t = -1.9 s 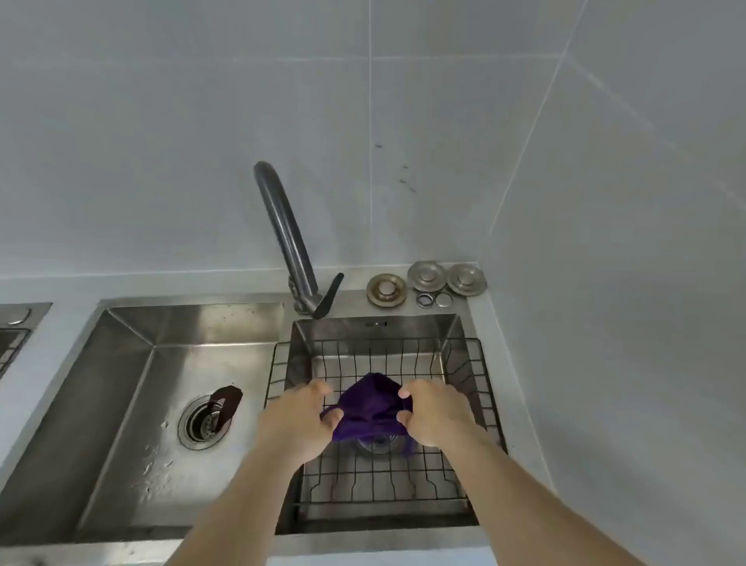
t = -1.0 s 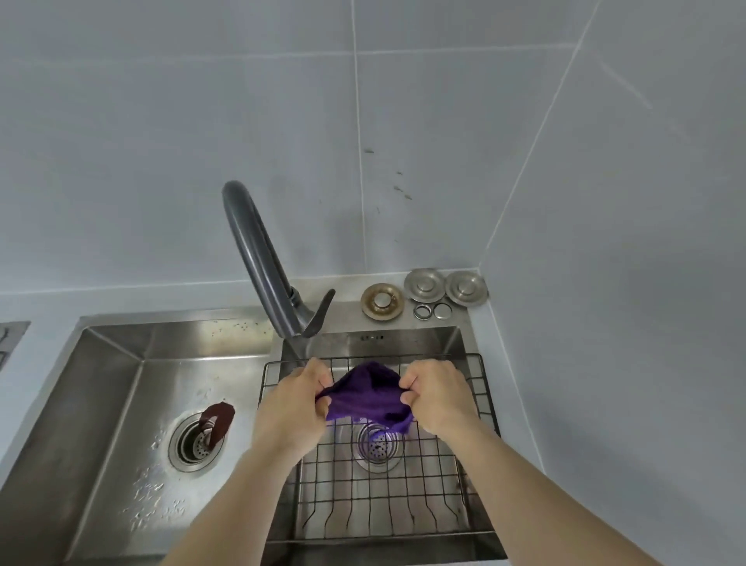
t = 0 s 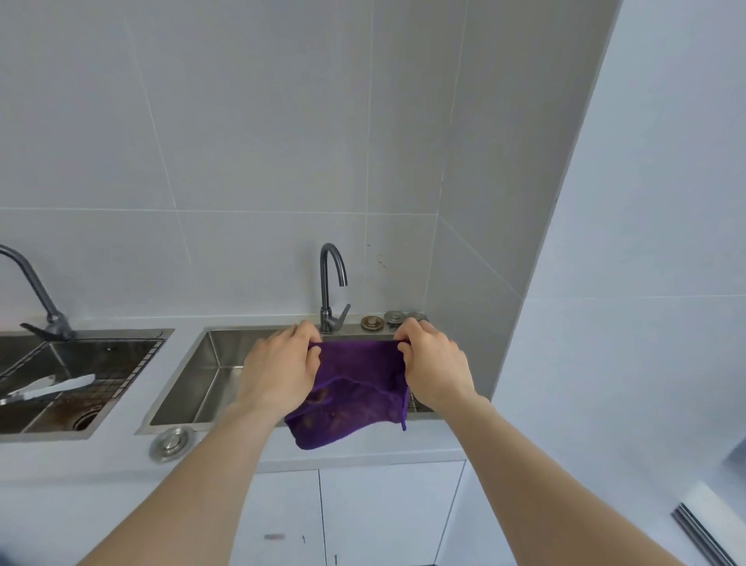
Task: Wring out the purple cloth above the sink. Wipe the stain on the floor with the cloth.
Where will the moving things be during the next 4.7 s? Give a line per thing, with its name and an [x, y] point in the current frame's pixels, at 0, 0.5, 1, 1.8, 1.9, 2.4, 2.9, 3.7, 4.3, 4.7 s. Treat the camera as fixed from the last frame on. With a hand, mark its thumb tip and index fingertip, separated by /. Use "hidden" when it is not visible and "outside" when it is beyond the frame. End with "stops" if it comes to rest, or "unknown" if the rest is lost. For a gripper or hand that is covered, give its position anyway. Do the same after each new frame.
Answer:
purple cloth: [352, 389] [450, 468] outside outside outside outside outside outside outside outside
left hand: [315, 340]/[315, 339] [397, 427]/[407, 421] outside outside outside outside outside outside outside outside
right hand: [408, 339]/[401, 337] [506, 414]/[486, 409] outside outside outside outside outside outside outside outside

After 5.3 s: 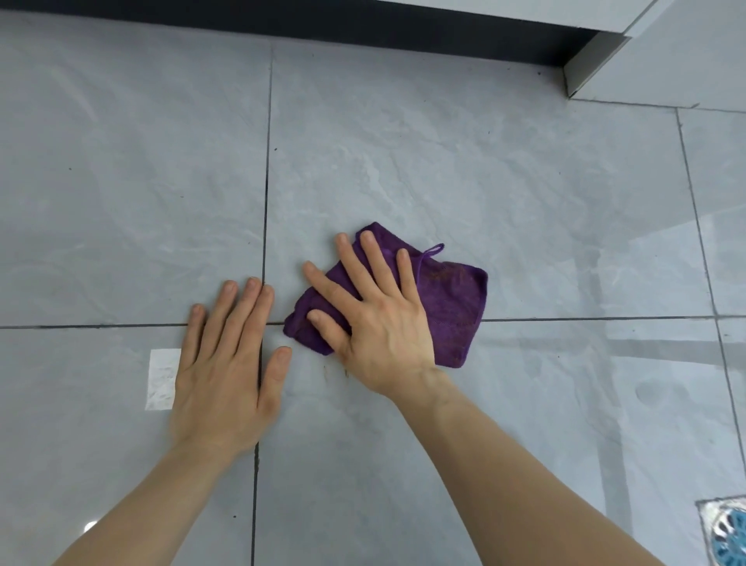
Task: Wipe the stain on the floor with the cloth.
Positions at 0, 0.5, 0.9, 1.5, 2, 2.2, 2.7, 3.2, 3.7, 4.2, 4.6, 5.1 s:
purple cloth: [394, 298] [423, 358] [419, 373] [381, 410] [378, 348] [381, 360] [412, 258] [356, 373] [363, 416] [375, 408] [343, 390] [351, 281]
left hand: [280, 344]/[261, 290] [283, 347]/[260, 290] [285, 347]/[261, 290] [281, 347]/[259, 291] [267, 324]/[246, 273] [269, 334]/[248, 280] [298, 343]/[281, 286] [279, 345]/[256, 292] [280, 344]/[259, 289] [280, 343]/[258, 289] [271, 341]/[258, 289] [264, 344]/[253, 290]
right hand: [319, 307]/[317, 263] [354, 349]/[365, 301] [371, 424]/[408, 349] [398, 358]/[401, 360] [335, 360]/[330, 309] [331, 377]/[326, 325] [372, 233]/[388, 194] [300, 378]/[304, 327] [385, 408]/[406, 347] [410, 380]/[417, 382] [301, 450]/[301, 403] [313, 300]/[302, 262]

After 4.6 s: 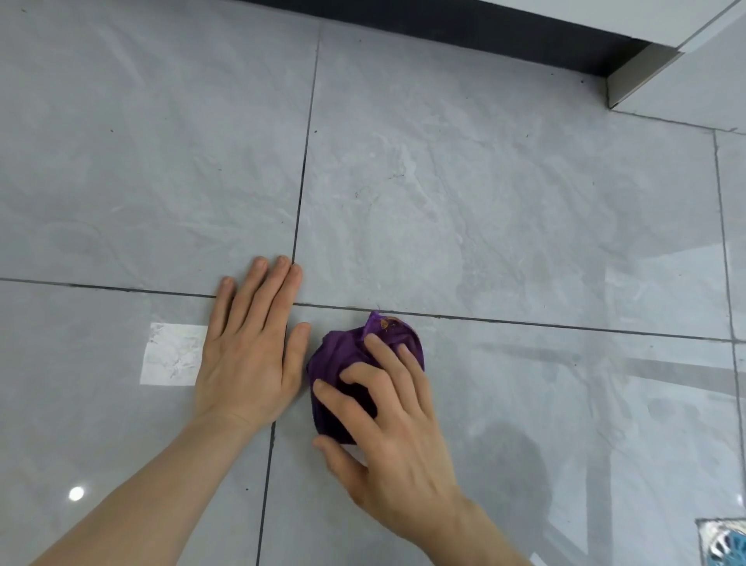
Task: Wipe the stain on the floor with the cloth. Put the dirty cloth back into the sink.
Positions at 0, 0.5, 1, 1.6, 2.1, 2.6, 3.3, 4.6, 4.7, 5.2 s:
purple cloth: [365, 376] [380, 269] [472, 357] [393, 392] [412, 374] [414, 392] outside hidden hidden hidden
left hand: [296, 321]/[287, 268] [288, 323]/[281, 269] [297, 321]/[285, 269] [297, 322]/[287, 269] [361, 348]/[351, 276] [368, 424]/[397, 378] outside unknown
right hand: [320, 429]/[323, 384] [341, 284]/[334, 245] [439, 349]/[454, 313] [355, 418]/[340, 378] [401, 427]/[446, 338] [451, 412]/[433, 375] outside unknown

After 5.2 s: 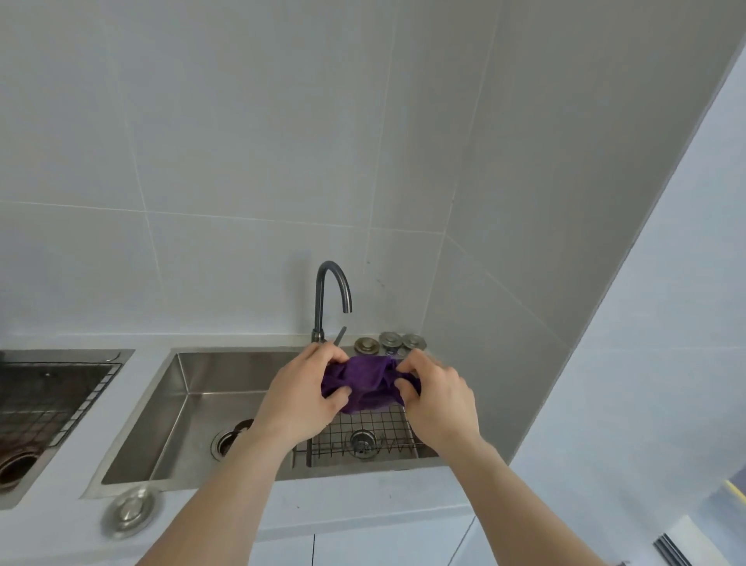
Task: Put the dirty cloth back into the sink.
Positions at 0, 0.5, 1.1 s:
purple cloth: [367, 383] [362, 374] [366, 402]
left hand: [349, 390]/[350, 366] [346, 378]/[349, 365] [356, 416]/[354, 401]
right hand: [403, 380]/[401, 372] [387, 371]/[385, 365] [381, 416]/[383, 405]

